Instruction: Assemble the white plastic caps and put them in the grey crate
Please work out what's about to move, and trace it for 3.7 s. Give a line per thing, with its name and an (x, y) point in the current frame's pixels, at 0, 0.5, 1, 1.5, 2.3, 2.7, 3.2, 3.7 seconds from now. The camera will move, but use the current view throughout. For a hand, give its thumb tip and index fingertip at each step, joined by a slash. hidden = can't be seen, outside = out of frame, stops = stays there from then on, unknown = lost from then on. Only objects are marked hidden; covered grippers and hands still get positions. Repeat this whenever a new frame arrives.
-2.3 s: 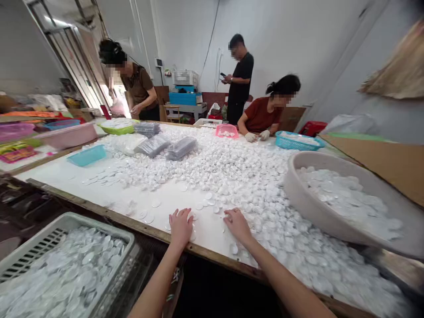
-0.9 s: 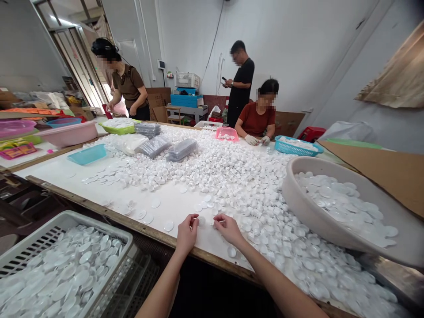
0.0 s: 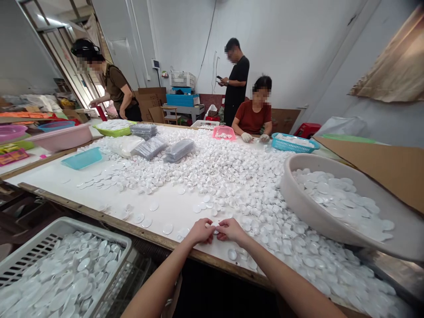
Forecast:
white plastic cap: hidden hidden hidden hidden (198, 213) (213, 224) (216, 228) (216, 227)
left hand: (215, 227)/(215, 226) (218, 231)/(219, 228) (217, 229)/(217, 228) (99, 261)/(95, 257) (197, 212)/(197, 209) (211, 222)/(213, 219) (217, 223)/(216, 224) (219, 223)/(216, 225)
right hand: (216, 228)/(218, 227) (216, 230)/(219, 227) (213, 230)/(217, 231) (222, 215)/(217, 212) (216, 224)/(214, 223) (219, 223)/(216, 222) (216, 225)/(218, 225) (217, 226)/(219, 224)

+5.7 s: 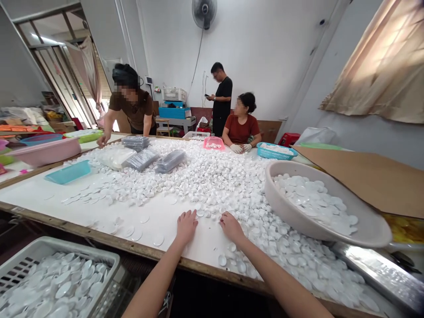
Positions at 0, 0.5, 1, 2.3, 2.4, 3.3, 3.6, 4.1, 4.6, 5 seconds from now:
white plastic cap: hidden (193, 224) (197, 233) (199, 224) (200, 221) hidden hidden hidden hidden hidden
white plastic cap: hidden hidden hidden hidden hidden hidden hidden (189, 240) (201, 248) (200, 238)
left hand: (195, 221)/(196, 211) (182, 230)/(186, 223) (196, 232)/(195, 229) (199, 221)/(197, 224) (200, 220)/(199, 223) unknown
right hand: (222, 222)/(220, 223) (203, 236)/(204, 237) (201, 233)/(200, 232) (200, 223)/(200, 221) (200, 221)/(200, 219) (218, 226)/(215, 221) (214, 218)/(214, 215) (209, 237)/(208, 233) (201, 248)/(203, 246) (202, 239)/(202, 237)

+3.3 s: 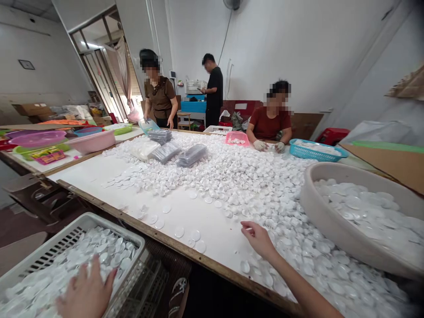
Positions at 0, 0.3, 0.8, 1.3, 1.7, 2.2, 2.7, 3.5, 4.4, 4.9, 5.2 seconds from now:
white plastic cap: hidden hidden (210, 237) (223, 248) (223, 238) (232, 254) (103, 265) hidden hidden hidden hidden
white plastic cap: hidden hidden hidden hidden hidden hidden hidden (202, 234) (224, 238) (224, 235) hidden
right hand: (242, 228)/(239, 222) (238, 219)/(237, 215) (232, 238)/(231, 234) (223, 248)/(225, 246) (226, 240)/(225, 237) (240, 263)/(235, 251) (233, 243)/(228, 235) (227, 234)/(226, 233) (225, 236)/(228, 235) (224, 236)/(226, 237) (235, 217)/(232, 214)

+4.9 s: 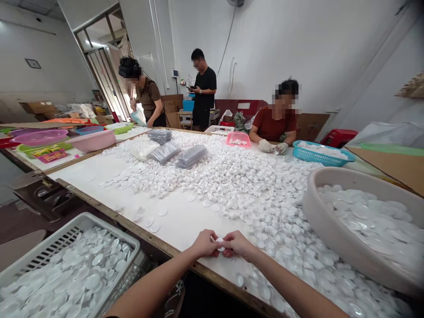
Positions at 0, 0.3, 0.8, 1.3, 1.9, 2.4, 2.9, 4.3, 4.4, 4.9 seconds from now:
white plastic cap: hidden hidden hidden (224, 245) (231, 254) (232, 247) hidden hidden hidden hidden
white plastic cap: hidden hidden hidden hidden hidden hidden hidden (228, 242) (228, 241) (181, 239)
left hand: (223, 246)/(221, 243) (120, 253)/(117, 253) (164, 214)/(165, 208) (222, 237)/(219, 235) (232, 252)/(229, 248) (232, 246)/(230, 245) unknown
right hand: (219, 245)/(221, 247) (232, 226)/(229, 221) (231, 226)/(230, 220) (239, 237)/(235, 238) (232, 254)/(233, 251) (230, 248)/(232, 248) (227, 215)/(229, 208) (229, 243)/(230, 238) (229, 242)/(231, 239) (221, 233)/(217, 229)

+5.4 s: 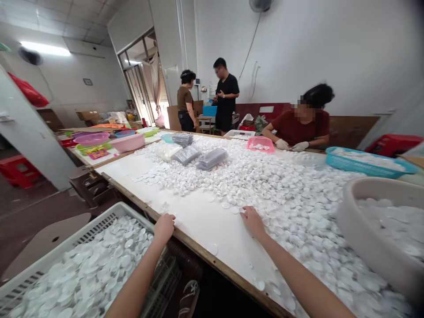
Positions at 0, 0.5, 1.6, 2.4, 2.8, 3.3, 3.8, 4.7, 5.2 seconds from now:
white plastic cap: hidden (183, 220) (239, 237) (253, 258) (192, 239) hidden hidden hidden hidden
white plastic cap: hidden hidden hidden hidden hidden (180, 220) (237, 235) (244, 245) (244, 244)
left hand: (170, 222)/(172, 220) (181, 219)/(182, 218) (238, 234)/(235, 232) (249, 266)/(251, 253) (189, 244)/(189, 234) (180, 220)/(180, 213) (232, 229)/(234, 231) (231, 227)/(233, 224) (241, 238)/(240, 238)
right hand: (243, 213)/(241, 208) (239, 221)/(235, 215) (239, 236)/(240, 235) (260, 268)/(254, 256) (232, 250)/(228, 234) (237, 232)/(232, 225) (244, 231)/(240, 229) (245, 246)/(244, 237) (242, 241)/(244, 243)

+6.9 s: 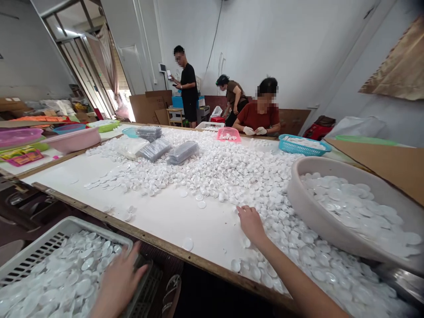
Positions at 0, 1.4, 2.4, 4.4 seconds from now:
right hand: (240, 214)/(236, 209) (217, 235)/(220, 235) (242, 219)/(240, 213) unknown

